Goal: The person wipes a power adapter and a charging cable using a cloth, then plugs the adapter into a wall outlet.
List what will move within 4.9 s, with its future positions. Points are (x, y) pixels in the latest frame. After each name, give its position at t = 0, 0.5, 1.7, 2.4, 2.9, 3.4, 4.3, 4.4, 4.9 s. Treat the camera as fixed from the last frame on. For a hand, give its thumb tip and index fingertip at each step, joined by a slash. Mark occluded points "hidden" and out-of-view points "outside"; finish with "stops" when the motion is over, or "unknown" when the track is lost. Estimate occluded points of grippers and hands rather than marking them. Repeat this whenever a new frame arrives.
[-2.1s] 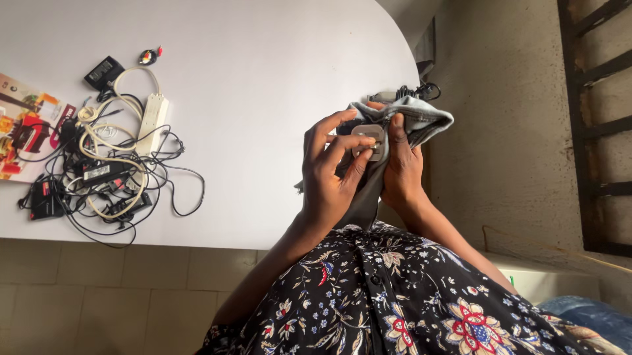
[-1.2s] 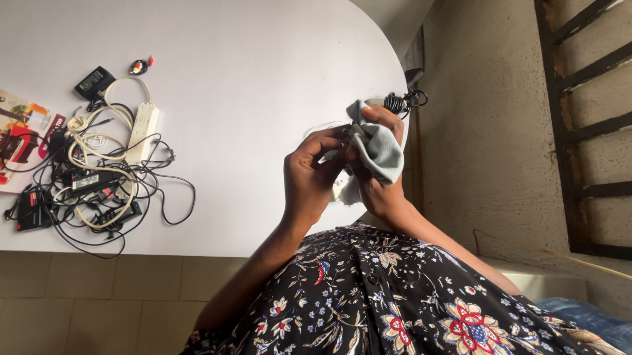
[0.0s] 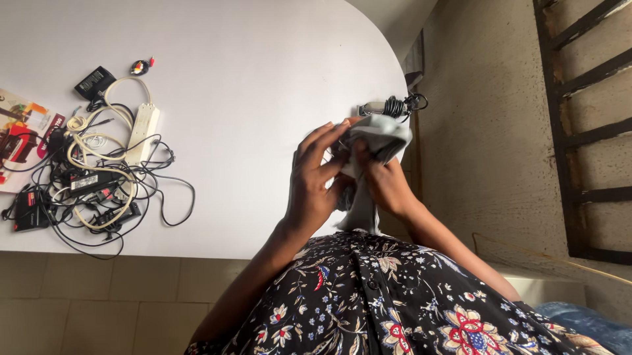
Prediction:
white three-pin power adapter: (350, 160) (366, 185) (353, 160) (352, 151) (330, 142) (315, 127) (327, 158) (320, 154) (309, 141)
grey cloth: (375, 153) (376, 159) (363, 141) (356, 119) (377, 135) (376, 152) (362, 137) (374, 132) (387, 131)
left hand: (347, 169)/(355, 154) (367, 205)/(375, 169) (356, 175)/(357, 166) (351, 173)/(354, 143) (309, 143)/(333, 137) (284, 125)/(320, 115) (346, 176)/(332, 153) (335, 170)/(323, 144) (306, 150)/(301, 129)
right hand: (362, 146)/(351, 131) (366, 128)/(351, 143) (366, 129)/(364, 120) (360, 109)/(341, 104) (357, 131)/(344, 106) (393, 146)/(382, 146) (389, 118)/(370, 110) (403, 111)/(386, 103) (422, 120)/(405, 107)

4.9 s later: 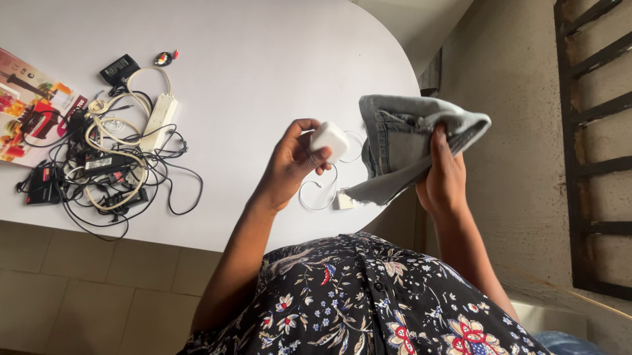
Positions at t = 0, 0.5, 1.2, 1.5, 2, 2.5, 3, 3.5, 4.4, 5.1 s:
white three-pin power adapter: (330, 142) (330, 140) (331, 138) (340, 145) (353, 158) (356, 147) (311, 129) (328, 153) (345, 150) (342, 159)
grey cloth: (407, 140) (366, 176) (391, 163) (373, 153) (382, 167) (388, 163) (404, 171) (395, 156) (372, 185) (400, 180)
left hand: (327, 150)/(323, 130) (360, 209)/(358, 193) (332, 143)/(324, 118) (365, 163)/(362, 121) (368, 178)/(353, 133) (366, 175)/(361, 121) (330, 150)/(298, 101) (348, 168)/(341, 133) (342, 161)/(352, 126) (359, 185)/(351, 140)
right hand: (443, 132)/(426, 119) (363, 171)/(341, 146) (411, 159)/(404, 134) (362, 157)/(365, 119) (397, 140)/(369, 131) (373, 162)/(375, 137) (391, 177)/(388, 139) (410, 152)/(405, 132) (389, 172)/(376, 142) (371, 156)/(375, 144)

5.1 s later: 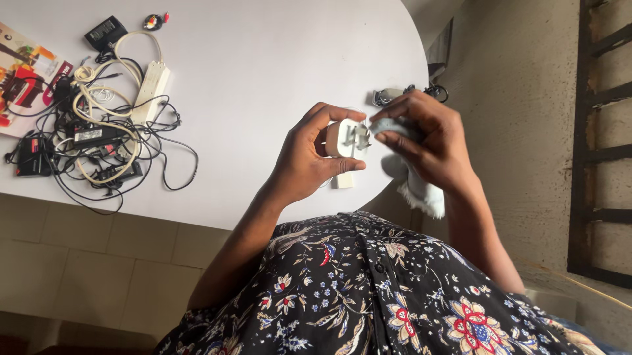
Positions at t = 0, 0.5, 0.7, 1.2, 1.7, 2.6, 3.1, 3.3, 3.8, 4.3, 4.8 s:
white three-pin power adapter: (347, 139) (346, 139) (344, 137) (342, 138) (328, 138) (337, 146) (342, 142) (341, 154) (330, 126) (322, 129) (326, 172)
grey cloth: (407, 163) (393, 143) (387, 139) (384, 146) (371, 150) (382, 143) (378, 139) (378, 153) (375, 149) (377, 167) (379, 141)
left hand: (364, 167)/(357, 119) (361, 166)/(349, 122) (358, 163)/(350, 120) (352, 159)/(347, 121) (337, 157)/(334, 120) (343, 168)/(348, 126) (349, 164)/(347, 129) (348, 171)/(347, 137) (327, 145)/(324, 102) (324, 151)/(312, 111) (344, 189)/(350, 157)
right hand: (378, 137)/(382, 124) (374, 146)/(413, 127) (371, 141)/(405, 126) (362, 148)/(400, 138) (349, 152)/(383, 139) (365, 145)/(363, 131) (360, 133)/(375, 125) (363, 153)/(367, 142) (389, 117)/(417, 110) (387, 131)/(402, 124) (434, 110)/(431, 106)

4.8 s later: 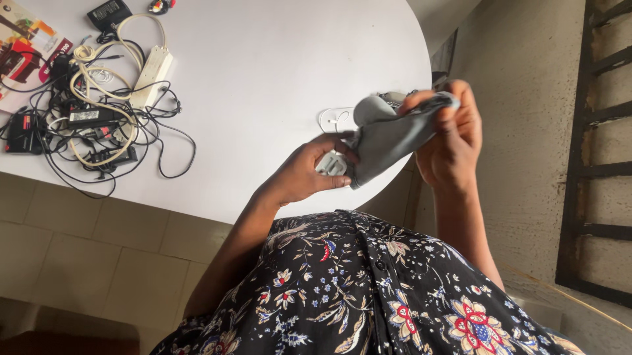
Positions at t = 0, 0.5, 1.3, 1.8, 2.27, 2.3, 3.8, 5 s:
white three-pin power adapter: (332, 166) (332, 165) (322, 154) (325, 158) (329, 106) (330, 106) (337, 113) (345, 120)
grey cloth: (390, 136) (393, 134) (383, 143) (372, 182) (381, 171) (381, 171) (361, 171) (377, 173)
left hand: (349, 184)/(357, 152) (346, 185)/(364, 145) (331, 175)/(353, 129) (339, 179)/(360, 148) (319, 115)/(334, 78) (320, 115)/(335, 77) (333, 125)/(344, 100) (344, 130)/(351, 102)
right hand: (449, 108)/(446, 104) (448, 111)/(444, 105) (429, 101)/(440, 104) (365, 171)/(362, 137) (396, 136)/(390, 123) (393, 134)/(387, 125) (350, 139)/(356, 132) (360, 137)/(369, 129)

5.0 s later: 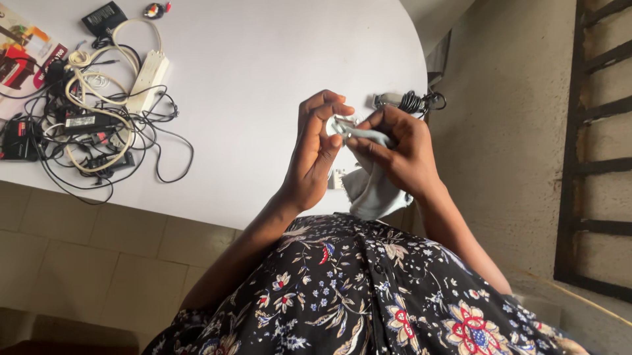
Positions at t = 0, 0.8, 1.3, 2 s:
white three-pin power adapter: (340, 126) (323, 145) (310, 149) (259, 142)
grey cloth: (373, 177) (362, 166) (338, 177) (310, 173)
left hand: (340, 136)/(346, 108) (306, 136)/(321, 128) (297, 137)/(307, 128) (253, 130)/(256, 116)
right hand: (355, 142)/(364, 134) (341, 146)/(350, 132) (312, 155)/(320, 142) (300, 156)/(311, 144)

